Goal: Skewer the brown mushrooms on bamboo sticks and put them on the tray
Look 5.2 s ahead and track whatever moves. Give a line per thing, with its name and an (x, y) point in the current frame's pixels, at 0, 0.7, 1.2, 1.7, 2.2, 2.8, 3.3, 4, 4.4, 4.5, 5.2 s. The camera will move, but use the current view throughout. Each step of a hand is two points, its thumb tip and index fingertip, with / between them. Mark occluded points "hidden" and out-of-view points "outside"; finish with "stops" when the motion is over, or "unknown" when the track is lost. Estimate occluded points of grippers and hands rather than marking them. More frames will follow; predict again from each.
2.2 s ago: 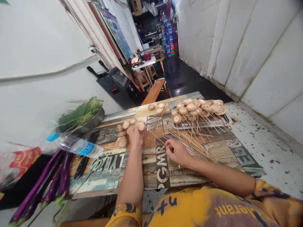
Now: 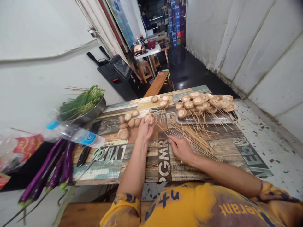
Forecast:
large brown mushroom: (150, 119) (152, 119) (153, 119) (158, 121) (157, 120) (153, 119) (160, 122) (156, 126) (155, 126) (151, 131) (155, 128)
small brown mushroom: (138, 122) (138, 122) (138, 122) (138, 122) (138, 122) (138, 122) (138, 122) (143, 122) (143, 119) stops
bamboo skewer: (163, 131) (164, 130) (164, 131) (167, 131) (166, 130) (164, 134) (166, 132) (165, 134) (164, 134) (162, 138) (164, 135)
left hand: (150, 117)/(149, 115) (150, 116)/(152, 114) (153, 115)/(152, 115) (159, 116)/(158, 116) (154, 116)/(157, 115) (148, 115)/(152, 114) (145, 117)/(144, 113) (142, 121)/(141, 119) (143, 117)/(144, 118) (142, 116)/(146, 116) (141, 116)/(146, 115)
right hand: (171, 141)/(166, 137) (169, 138)/(164, 135) (169, 140)/(165, 142) (169, 136)/(166, 139) (169, 134)/(166, 136) (168, 136)/(166, 137) (168, 138)/(167, 142) (170, 139)/(168, 142) (169, 140)/(166, 143) (167, 142)/(165, 146) (168, 140)/(165, 143)

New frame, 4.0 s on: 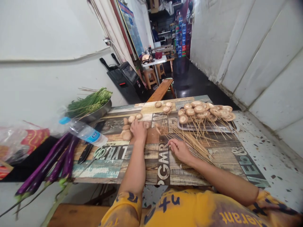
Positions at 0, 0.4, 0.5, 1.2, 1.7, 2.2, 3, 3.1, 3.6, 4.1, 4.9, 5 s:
large brown mushroom: (159, 129) (157, 130) (154, 133) (157, 131) (156, 133) (156, 133) (159, 133) (159, 133) (160, 132) (161, 131) (164, 130) (168, 133)
small brown mushroom: (146, 125) (147, 122) (147, 121) (147, 121) (148, 121) (149, 121) (152, 123) (153, 123) (154, 123) (155, 124) (156, 120) (158, 118)
left hand: (145, 123)/(144, 122) (147, 120)/(147, 121) (146, 119)/(150, 120) (145, 119)/(150, 119) (146, 119)/(150, 119) (148, 119)/(152, 119) (151, 121)/(154, 121) (152, 121)/(154, 121) (154, 122)/(156, 121) (155, 121)/(157, 120) (165, 122)/(167, 124) (168, 123)/(169, 125)
right hand: (171, 143)/(168, 146) (170, 144)/(167, 147) (168, 146)/(165, 149) (170, 144)/(166, 147) (168, 143)/(166, 147) (168, 143)/(166, 148) (170, 144)/(167, 144) (171, 144)/(167, 143) (171, 144)/(166, 144) (172, 142)/(168, 141) (172, 140)/(168, 141) (173, 139)/(169, 139)

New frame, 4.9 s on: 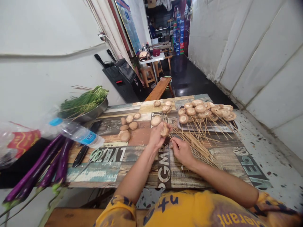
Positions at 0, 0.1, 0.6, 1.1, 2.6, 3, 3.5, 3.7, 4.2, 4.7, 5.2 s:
large brown mushroom: (164, 131) (168, 133) (164, 137) (165, 134) (156, 128) (150, 126) (152, 127) (149, 127) (151, 127) (149, 125) (150, 124)
small brown mushroom: (156, 120) (158, 118) (155, 122) (158, 124) (151, 121) (148, 120) (149, 121) (145, 119) (144, 120) (143, 121) (144, 117)
bamboo skewer: (170, 137) (172, 138) (171, 143) (171, 140) (167, 135) (161, 136) (163, 138) (161, 137) (163, 138) (161, 138) (162, 135)
bamboo skewer: hidden hidden hidden hidden hidden hidden (180, 149) (182, 148) (166, 138) (164, 135) (164, 135)
left hand: (165, 122)/(167, 124) (168, 123)/(169, 125) (153, 119)/(155, 120) (158, 120)/(159, 122) (154, 121)/(154, 117) (147, 120)/(149, 117) (147, 120)/(151, 119) (144, 119)/(150, 118) (148, 119)/(149, 118) (144, 119)/(147, 118) (145, 121)/(147, 118)
right hand: (173, 141)/(169, 142) (173, 140)/(169, 140) (172, 143)/(168, 145) (172, 141)/(169, 145) (174, 141)/(171, 139) (190, 158)/(190, 161) (197, 160)/(196, 160) (201, 166)/(200, 168) (175, 148)/(173, 149) (174, 149)/(170, 147) (174, 146)/(170, 145)

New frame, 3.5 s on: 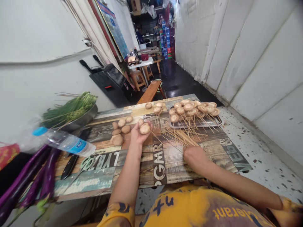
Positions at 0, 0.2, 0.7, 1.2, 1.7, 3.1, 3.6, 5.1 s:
small brown mushroom: (141, 122) (138, 121) (136, 122) (135, 123) (136, 118) (136, 119) (137, 119) (142, 118)
bamboo skewer: (156, 137) (154, 137) (156, 137) (155, 138) (155, 135) (149, 141) (149, 141) (154, 141)
bamboo skewer: (173, 146) (175, 145) (158, 137) (157, 134) (156, 134) (155, 135) (155, 136) (158, 137)
right hand: (189, 154)/(188, 155) (192, 159)/(191, 161) (168, 145)/(166, 147) (167, 147)/(164, 145) (167, 143)/(163, 143) (167, 146)/(162, 147) stops

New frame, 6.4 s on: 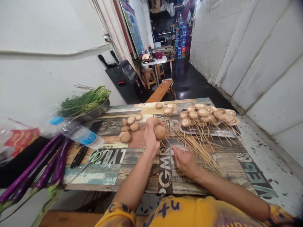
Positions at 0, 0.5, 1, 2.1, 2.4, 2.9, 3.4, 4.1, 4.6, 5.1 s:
large brown mushroom: (160, 132) (163, 133) (160, 135) (164, 137) (165, 137) (165, 126) (163, 130) (168, 119) (160, 117) (160, 117)
small brown mushroom: (152, 122) (156, 123) (155, 124) (159, 125) (160, 125) (157, 117) (157, 120) (163, 113) (159, 111) (159, 111)
bamboo skewer: (164, 146) (166, 147) (165, 148) (169, 151) (172, 154) (172, 138) (171, 144) (171, 131) hidden hidden
bamboo skewer: (169, 143) (170, 143) (169, 144) (171, 146) (172, 146) (174, 137) (175, 142) (175, 129) hidden hidden
left hand: (151, 120)/(157, 121) (154, 121)/(161, 122) (146, 120)/(160, 120) (157, 122)/(163, 122) (156, 122)/(162, 121) (146, 121)/(149, 116) (160, 121)/(162, 121) (154, 125)/(154, 123) (155, 125)/(157, 123) (142, 125)/(139, 119)
right hand: (176, 152)/(171, 151) (175, 150)/(171, 150) (174, 151)/(170, 150) (174, 149)/(171, 153) (173, 146)/(170, 145) (176, 142)/(171, 143) (172, 152)/(172, 147) (174, 139)/(171, 137) (158, 125)/(161, 131) (183, 143)/(181, 144)

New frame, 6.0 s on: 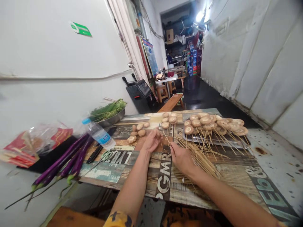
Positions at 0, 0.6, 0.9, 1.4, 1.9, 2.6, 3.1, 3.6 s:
round brown mushroom: (156, 133) (157, 134) (160, 133) (160, 132) (160, 133) (163, 133) (161, 132) (158, 133)
right hand: (172, 148)/(170, 146) (170, 151)/(167, 149) (171, 150)/(168, 147) (171, 150)/(167, 148) (171, 150)/(167, 148) (171, 148)/(170, 152) (169, 145)/(168, 148) (169, 152)/(168, 154)

